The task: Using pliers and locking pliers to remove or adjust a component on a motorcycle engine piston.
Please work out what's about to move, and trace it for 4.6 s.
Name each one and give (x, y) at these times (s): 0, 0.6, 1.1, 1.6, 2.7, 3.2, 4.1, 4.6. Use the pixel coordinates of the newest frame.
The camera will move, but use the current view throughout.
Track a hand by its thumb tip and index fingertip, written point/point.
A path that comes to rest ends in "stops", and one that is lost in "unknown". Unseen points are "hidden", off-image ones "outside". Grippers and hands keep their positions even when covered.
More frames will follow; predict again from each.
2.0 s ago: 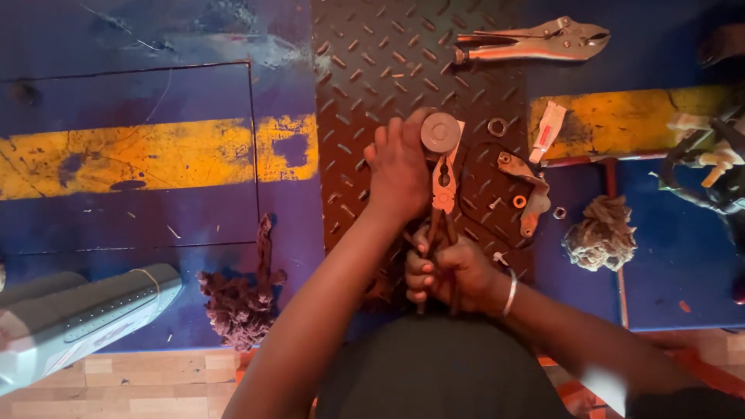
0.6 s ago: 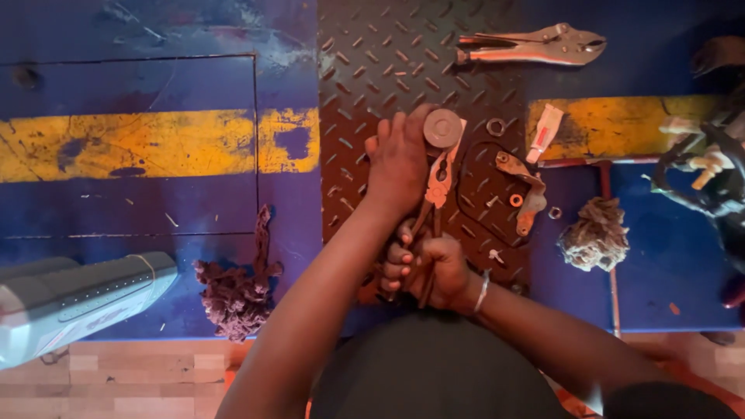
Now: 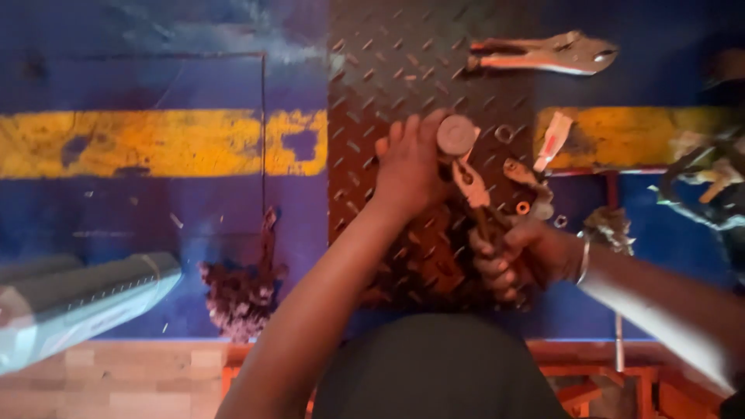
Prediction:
combination pliers with dark handles: (475, 193) (446, 200) (481, 191) (446, 197) (455, 204) (454, 196) (458, 196) (463, 196)
left hand: (449, 173)/(444, 110) (443, 150)/(446, 109) (452, 170)/(444, 108) (447, 148)/(446, 106) (442, 150)/(445, 106) (446, 149)/(443, 107) (450, 153)/(444, 107) (445, 156)/(444, 107)
right hand: (510, 255)/(492, 252) (435, 261)/(416, 245) (524, 240)/(507, 245) (428, 253)/(410, 244) (440, 253)/(404, 246) (453, 265)/(417, 245) (456, 263)/(425, 244) (467, 261)/(445, 249)

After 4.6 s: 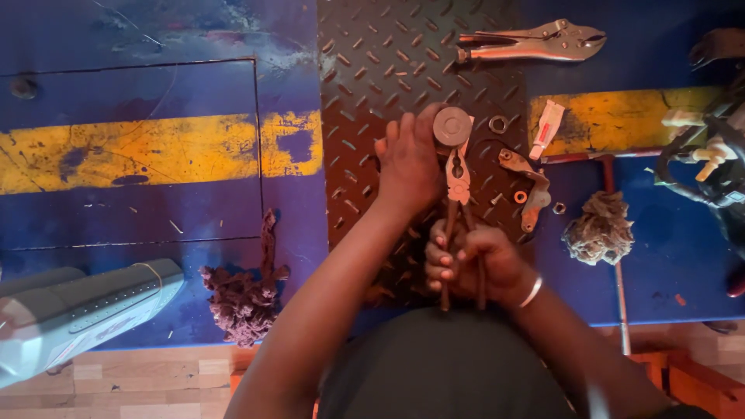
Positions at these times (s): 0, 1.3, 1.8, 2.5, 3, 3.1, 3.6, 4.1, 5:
combination pliers with dark handles: (459, 190) (450, 192) (469, 189) (452, 195) (482, 189) (486, 185) (448, 192) (483, 185) (484, 199)
left hand: (440, 151)/(436, 103) (437, 145)/(438, 102) (450, 153)/(446, 101) (454, 147)/(445, 103) (469, 175)/(453, 102) (472, 176)/(453, 101) (446, 145)/(443, 101) (464, 168)/(450, 98) (470, 176)/(458, 104)
right hand: (464, 255)/(442, 244) (445, 252)/(423, 242) (484, 251)/(467, 249) (439, 252)/(416, 240) (521, 241)/(498, 246) (525, 239)/(500, 247) (433, 253)/(414, 244) (523, 235)/(506, 246) (503, 257)/(483, 260)

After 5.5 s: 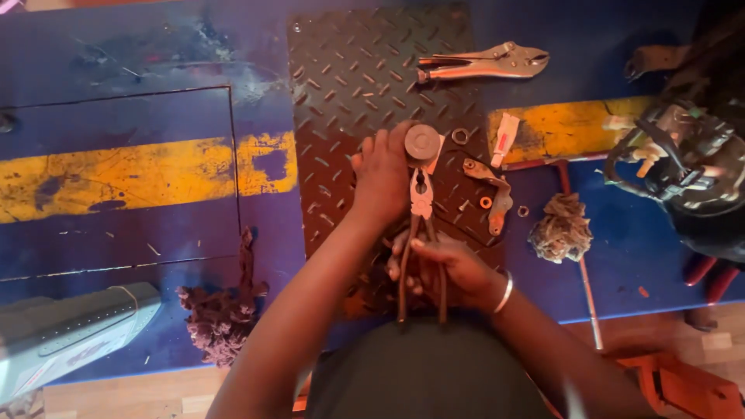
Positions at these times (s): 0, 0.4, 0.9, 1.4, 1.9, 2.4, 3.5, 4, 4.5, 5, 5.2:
combination pliers with dark handles: (421, 205) (423, 200) (425, 201) (439, 197) (432, 202) (432, 198) (453, 192) (421, 202) (455, 187) (421, 202) (436, 197)
left hand: (415, 163)/(411, 121) (413, 162)/(409, 120) (420, 165)/(412, 119) (425, 173)/(415, 118) (422, 177)/(416, 121) (424, 166)/(414, 117) (434, 181)/(415, 122) (420, 164)/(412, 124) (430, 183)/(415, 117) (413, 161)/(413, 120) (419, 169)/(416, 118)
right hand: (417, 245)/(395, 252) (421, 230)/(388, 241) (424, 223)/(405, 248) (450, 219)/(429, 246) (438, 221)/(424, 249) (434, 221)/(407, 247) (470, 210)/(465, 245) (417, 222)/(394, 243) (479, 208)/(476, 233) (414, 223)/(396, 243) (436, 226)/(431, 251)

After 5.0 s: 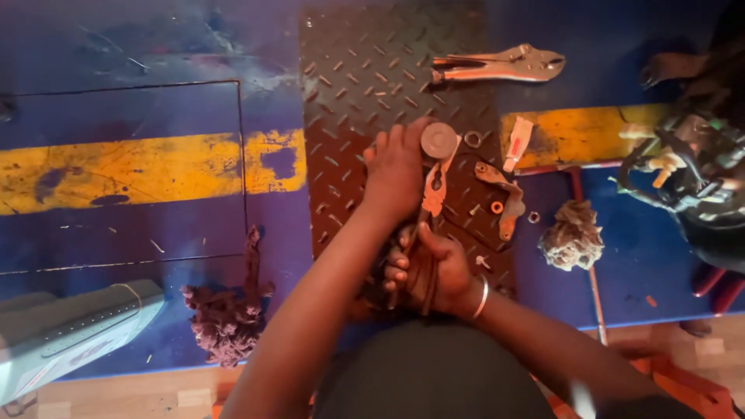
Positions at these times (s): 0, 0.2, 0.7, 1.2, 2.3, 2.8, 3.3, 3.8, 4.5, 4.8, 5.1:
combination pliers with dark handles: (433, 201) (447, 197) (446, 197) (452, 193) (468, 188) (500, 219) (500, 229) (490, 199) (491, 189) (454, 171) (446, 166)
square metal block with round cap: (439, 142) (442, 140) (442, 138) (442, 135) (442, 138) (437, 145) (421, 165) (421, 165) (421, 165) (433, 163) (436, 158)
left hand: (424, 160)/(426, 118) (430, 167)/(429, 116) (430, 158)/(426, 110) (437, 170)/(427, 109) (452, 183)/(430, 110) (443, 188)/(422, 118) (482, 257)/(465, 228) (495, 188)/(540, 199) (434, 197)/(419, 140) (429, 185)/(445, 127) (430, 180)/(445, 124)
right hand: (425, 223)/(406, 243) (447, 227)/(441, 251) (446, 223)/(430, 246) (457, 221)/(451, 245) (488, 210)/(494, 235) (482, 254)/(458, 243) (515, 292)/(507, 252) (531, 310)/(578, 303) (548, 142)/(604, 99) (496, 134)/(546, 88) (490, 131)/(531, 100)

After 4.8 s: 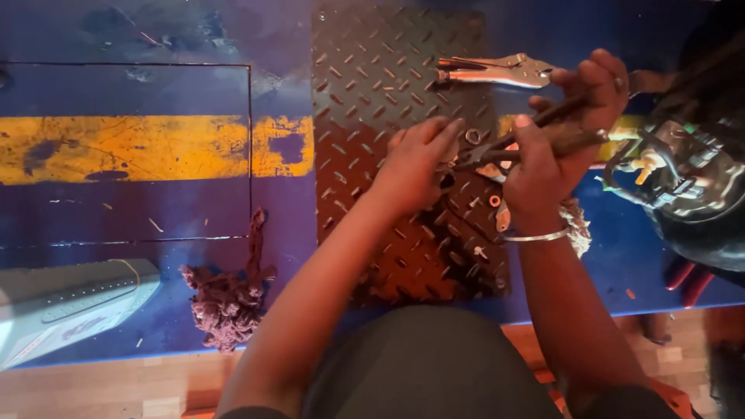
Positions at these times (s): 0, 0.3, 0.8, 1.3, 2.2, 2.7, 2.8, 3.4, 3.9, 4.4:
left hand: (438, 177)/(460, 121) (439, 173)/(460, 117) (441, 172)/(461, 119) (441, 173)/(463, 119) (445, 168)/(451, 125) (452, 161)/(452, 127) (449, 162)/(453, 126) stops
right hand: (520, 123)/(575, 80) (512, 121)/(559, 91) (531, 140)/(571, 89) (525, 122)/(567, 88) (597, 121)/(652, 84) (578, 122)/(637, 82) (578, 118)/(633, 86) (535, 130)/(580, 87) (542, 132)/(612, 72) (551, 107)/(624, 81)

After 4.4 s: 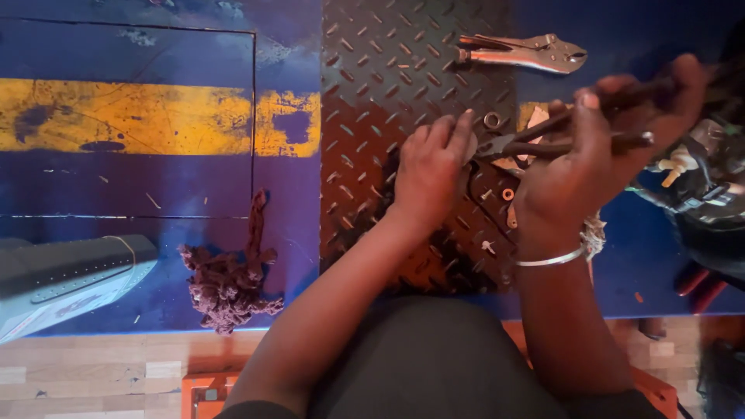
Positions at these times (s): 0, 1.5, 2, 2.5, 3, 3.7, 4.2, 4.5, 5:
combination pliers with dark handles: (501, 145) (495, 142) (517, 143) (504, 137) (492, 147) (490, 143) (487, 151) (504, 159) (507, 146)
right hand: (583, 100)/(671, 75) (557, 127)/(629, 88) (659, 59)/(708, 31) (639, 71)/(692, 40) (597, 93)/(647, 63) (585, 95)/(639, 69) (504, 129)/(509, 104) (655, 89)/(681, 50) (678, 119)/(699, 79)

